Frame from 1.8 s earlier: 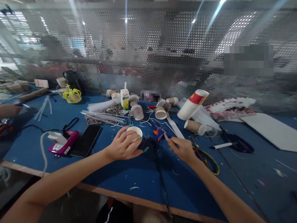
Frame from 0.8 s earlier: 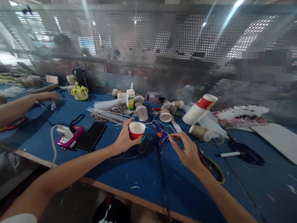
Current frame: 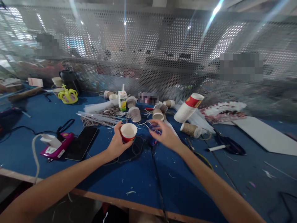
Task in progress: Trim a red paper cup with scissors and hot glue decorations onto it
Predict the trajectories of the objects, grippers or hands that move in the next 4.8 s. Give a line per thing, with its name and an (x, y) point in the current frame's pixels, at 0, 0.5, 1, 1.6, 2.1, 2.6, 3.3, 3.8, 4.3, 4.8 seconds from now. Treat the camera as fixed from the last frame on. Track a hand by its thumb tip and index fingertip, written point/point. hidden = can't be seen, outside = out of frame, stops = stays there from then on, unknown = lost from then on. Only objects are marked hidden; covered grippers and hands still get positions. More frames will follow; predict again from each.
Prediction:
red and white paper cup: (129, 133) (130, 134) (131, 136) (131, 136) (131, 136) (130, 137) (138, 142) (142, 145) (142, 141) (148, 147)
brown twine-wrapped cup: (158, 115) (157, 113) (151, 112) (145, 111) stops
twine-wrapped cup with white mesh: (161, 107) (161, 107) (161, 107) (159, 108) (158, 108) (157, 111) (156, 117) stops
left hand: (132, 139)/(122, 121) (132, 140)/(123, 123) (133, 142)/(125, 124) (133, 143)/(126, 125) (132, 143)/(127, 125) (133, 145)/(127, 126) (140, 146)/(133, 127) (143, 159)/(137, 131) (139, 152)/(131, 129) (143, 160)/(134, 129)
right hand: (150, 129)/(150, 119) (156, 111)/(157, 109) unknown

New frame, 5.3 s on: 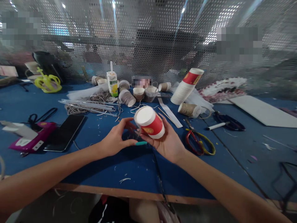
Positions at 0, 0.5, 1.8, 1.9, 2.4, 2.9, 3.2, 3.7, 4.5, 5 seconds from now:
red and white paper cup: (150, 123) (156, 116) (132, 134) (128, 131) (130, 133) (132, 138) (133, 140) (134, 140) (130, 137) (130, 137)
length of twine: (132, 131) (118, 133) (128, 124) (128, 123) (137, 133) (137, 134) (136, 129) (137, 136) (135, 133) (133, 132)
left hand: (138, 141)/(134, 120) (117, 118)/(127, 115) (128, 135)/(132, 111) (126, 135)/(129, 110) (129, 135)/(132, 114) (129, 134)/(137, 118) (131, 137)/(137, 120) (137, 146)/(139, 123) (135, 136)/(135, 120) (135, 134)/(136, 123)
right hand: (161, 115)/(148, 116) (164, 113)/(147, 118) (142, 128)/(130, 140) (146, 129)/(138, 135) (144, 136)/(140, 137) (145, 132)/(148, 144) (145, 131)/(146, 142) (144, 130)/(147, 142) (139, 129)/(142, 140) (138, 130)/(141, 141)

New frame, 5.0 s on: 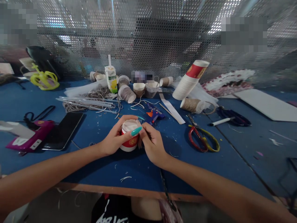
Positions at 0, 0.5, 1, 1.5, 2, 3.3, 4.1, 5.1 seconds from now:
red and white paper cup: (130, 135) (130, 137) (130, 137) (131, 137) (128, 127) (128, 122) (130, 124) (130, 124)
length of twine: (134, 129) (135, 133) (134, 132) (135, 134) (140, 141) (136, 141) (96, 146) (96, 146)
left hand: (135, 131)/(136, 120) (131, 131)/(136, 122) (131, 131)/(136, 123) (127, 127)/(137, 121) (136, 134)/(131, 113) (133, 128)/(127, 109) (99, 113)/(107, 104) (190, 132)/(209, 115)
right hand: (139, 128)/(143, 139) (140, 128)/(142, 139) (141, 129)/(143, 140) (142, 127)/(146, 139) (146, 124)/(143, 135) (148, 117)/(159, 123) (154, 111)/(159, 124) (177, 104)/(171, 105)

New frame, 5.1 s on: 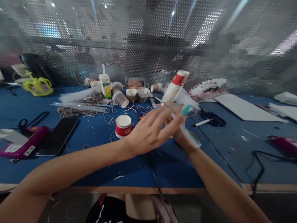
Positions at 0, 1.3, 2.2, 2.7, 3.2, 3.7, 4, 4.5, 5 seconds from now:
long translucent glue stick: (185, 129) (216, 135) (213, 134) (210, 133) (211, 129) (206, 125) (199, 129) (204, 128) (202, 142)
left hand: (171, 132)/(182, 117) (137, 127)/(145, 121) (142, 128)/(145, 120) (143, 126)/(147, 113) (143, 130)/(149, 114) (151, 131)/(148, 116) (152, 131)/(147, 116) (151, 133)/(154, 117) (152, 134)/(161, 119)
right hand: (161, 108)/(158, 109) (198, 111)/(180, 117) unknown

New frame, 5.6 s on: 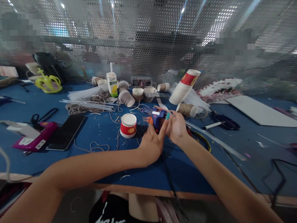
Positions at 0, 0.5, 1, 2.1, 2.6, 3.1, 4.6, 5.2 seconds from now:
red and white paper cup: (128, 126) (128, 126) (128, 126) (135, 130) (136, 134) stops
blue hot glue gun: (156, 115) (157, 115) (162, 114) (176, 124) (172, 129) (172, 129) (175, 128) (176, 127)
long translucent glue stick: (207, 134) (209, 136) (220, 142) (220, 135) (212, 139) (210, 139) (211, 138) (214, 138)
length of twine: (98, 147) (98, 147) (98, 147) (99, 139) stops
left hand: (157, 135)/(165, 119) (158, 135)/(169, 120) (166, 146)/(171, 126) (140, 131)/(133, 118) (143, 134)/(135, 122) stops
right hand: (170, 109)/(158, 106) (169, 110)/(160, 106) (175, 107)/(168, 105) (195, 116)/(178, 109) (189, 119)/(176, 115) (188, 119)/(177, 116) (186, 114)/(179, 117) (188, 116)/(182, 117)

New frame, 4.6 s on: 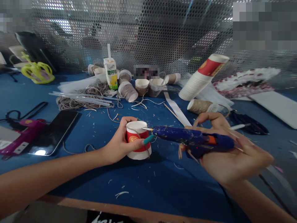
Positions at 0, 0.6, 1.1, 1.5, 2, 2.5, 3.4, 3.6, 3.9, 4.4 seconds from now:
blue hot glue gun: (195, 139) (196, 137) (196, 135) (195, 134) (195, 133) (195, 132) (196, 135) stops
long translucent glue stick: (274, 172) (273, 169) (272, 166) (267, 162) (265, 160) (265, 159) (269, 160) (271, 162) (271, 165) (268, 163)
left hand: (145, 141)/(136, 123) (145, 140)/(136, 123) (145, 140)/(136, 123) (144, 140)/(135, 123) (145, 141)/(136, 123) (144, 140)/(135, 120) (144, 141)/(132, 113) (145, 142)/(134, 114) (144, 144)/(135, 115) (145, 145)/(135, 118)
right hand: (219, 122)/(202, 123) (222, 124)/(204, 122) (221, 120)/(203, 123) (219, 117)/(202, 121) (220, 120)/(202, 121) (223, 121)/(204, 120) (223, 128)/(193, 114) (222, 128)/(194, 116) (214, 122)/(192, 120) (218, 122)/(196, 121)

